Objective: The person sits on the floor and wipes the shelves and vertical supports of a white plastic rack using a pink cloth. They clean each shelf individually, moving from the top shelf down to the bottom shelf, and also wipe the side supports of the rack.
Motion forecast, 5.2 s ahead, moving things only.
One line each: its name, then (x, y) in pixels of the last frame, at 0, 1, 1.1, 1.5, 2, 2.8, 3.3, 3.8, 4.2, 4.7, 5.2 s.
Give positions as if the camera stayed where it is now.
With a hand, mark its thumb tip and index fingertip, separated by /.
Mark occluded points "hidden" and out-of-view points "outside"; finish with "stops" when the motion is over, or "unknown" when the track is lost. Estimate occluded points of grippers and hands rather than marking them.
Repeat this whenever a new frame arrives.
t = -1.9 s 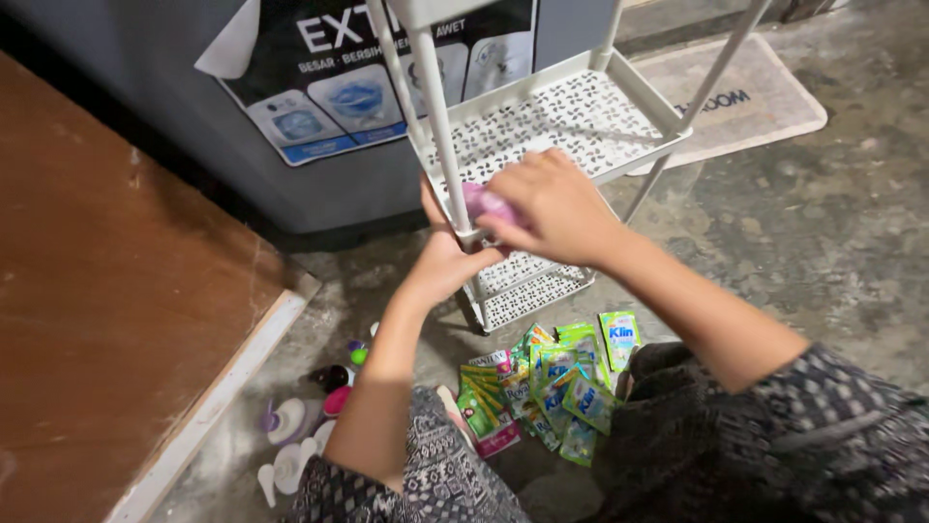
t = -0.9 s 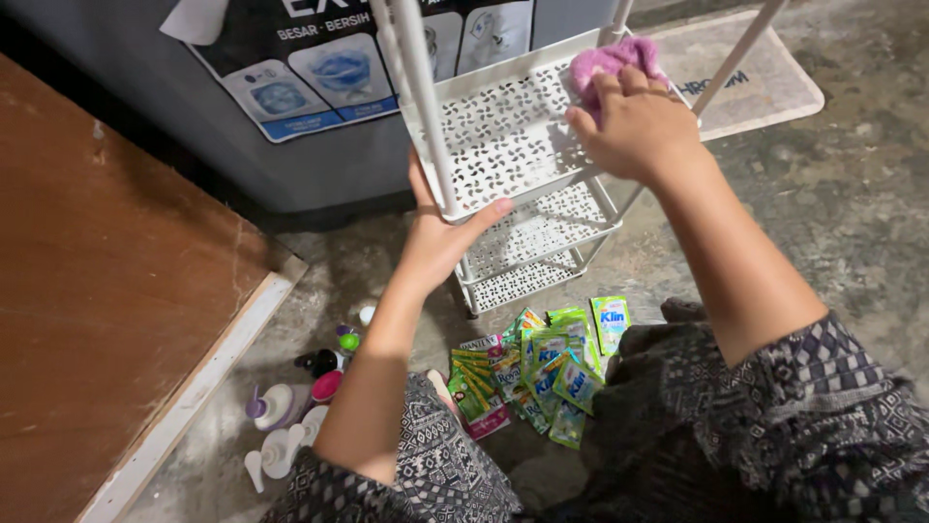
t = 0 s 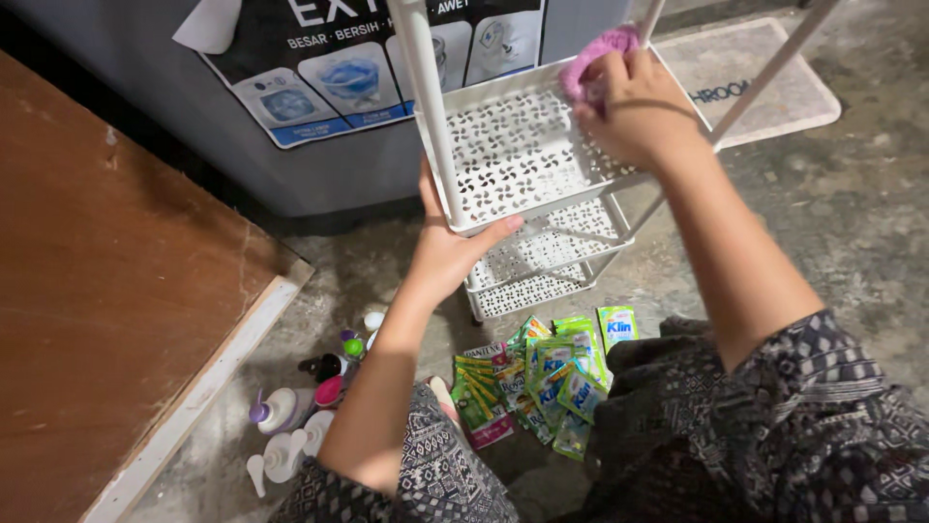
pink cloth: (595, 64) (478, 151) (455, 177) (621, 128) (495, 171) (600, 52) (552, 67) (443, 108) (501, 154) (526, 145) (573, 179)
left hand: (515, 221)/(430, 149) (501, 207)/(407, 142) (494, 206)/(415, 140) (487, 212)/(422, 143) (504, 217)/(428, 147) (512, 216)/(429, 146) (509, 213)/(425, 145) (507, 215)/(425, 145) (512, 209)/(422, 141) (498, 217)/(422, 145) (499, 218)/(425, 145)
right hand: (576, 103)/(596, 64) (509, 154)/(490, 143) (457, 210)/(468, 182) (598, 172)/(629, 142) (499, 219)/(502, 183) (568, 107)/(571, 71) (547, 106)/(549, 80) (451, 146)/(451, 123) (517, 138)/(510, 163) (536, 118)/(532, 130) (468, 190)/(487, 186)

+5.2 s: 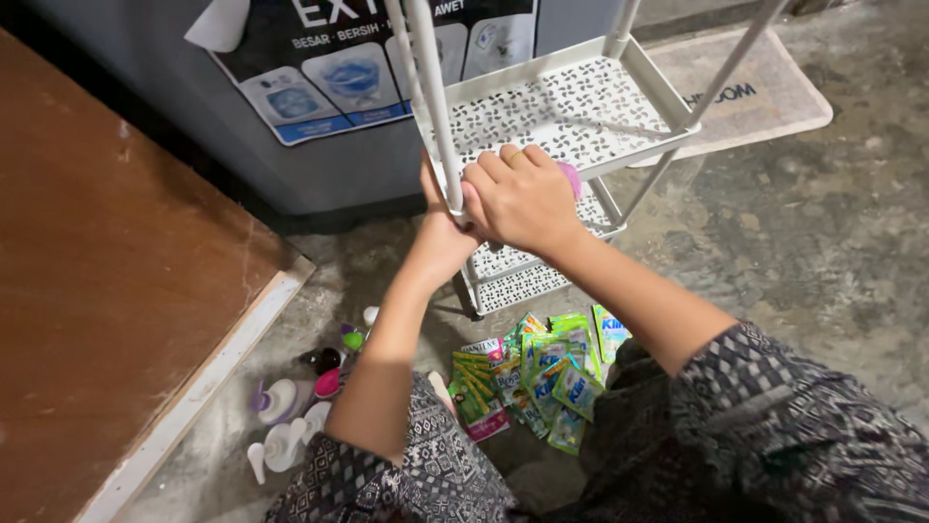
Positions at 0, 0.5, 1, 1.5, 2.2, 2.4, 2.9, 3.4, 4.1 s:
pink cloth: (563, 180) (571, 156) (543, 160) (607, 111) (467, 125) (541, 85) (483, 96) (500, 149) (608, 105)
left hand: (495, 220)/(425, 150) (499, 233)/(415, 153) (499, 227)/(418, 153) (504, 218)/(422, 152) (497, 207)/(419, 146) (498, 206)/(412, 147) (503, 202)/(420, 136) (509, 202)/(416, 139) (509, 208)/(428, 139)
right hand: (465, 191)/(483, 187) (566, 144)/(578, 156) (535, 165)/(551, 160) (647, 73)/(652, 43) (453, 183)/(444, 145) (516, 129)/(541, 97) (476, 135)/(483, 129) (511, 121)/(503, 134) (614, 123)/(625, 110)

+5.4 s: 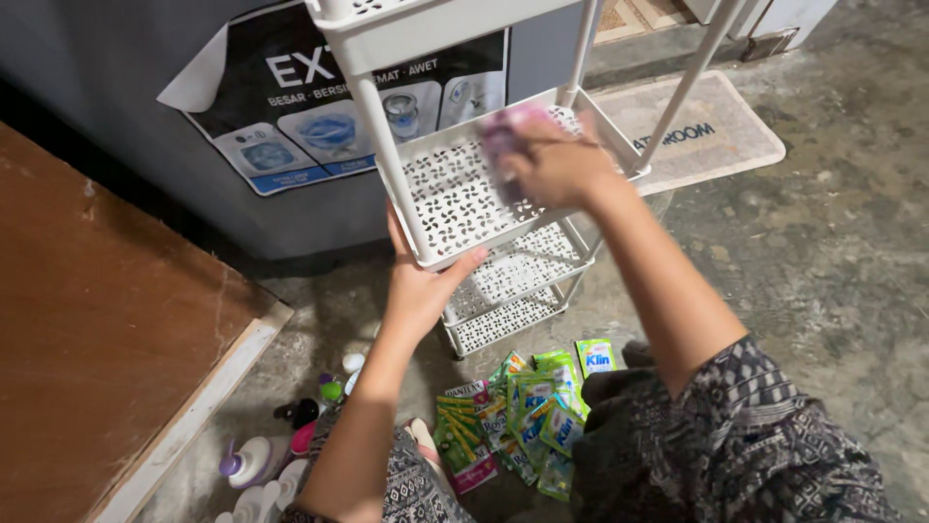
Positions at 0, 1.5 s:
pink cloth: (512, 138) (441, 204)
right hand: (509, 154)/(506, 132) (439, 243)/(437, 215)

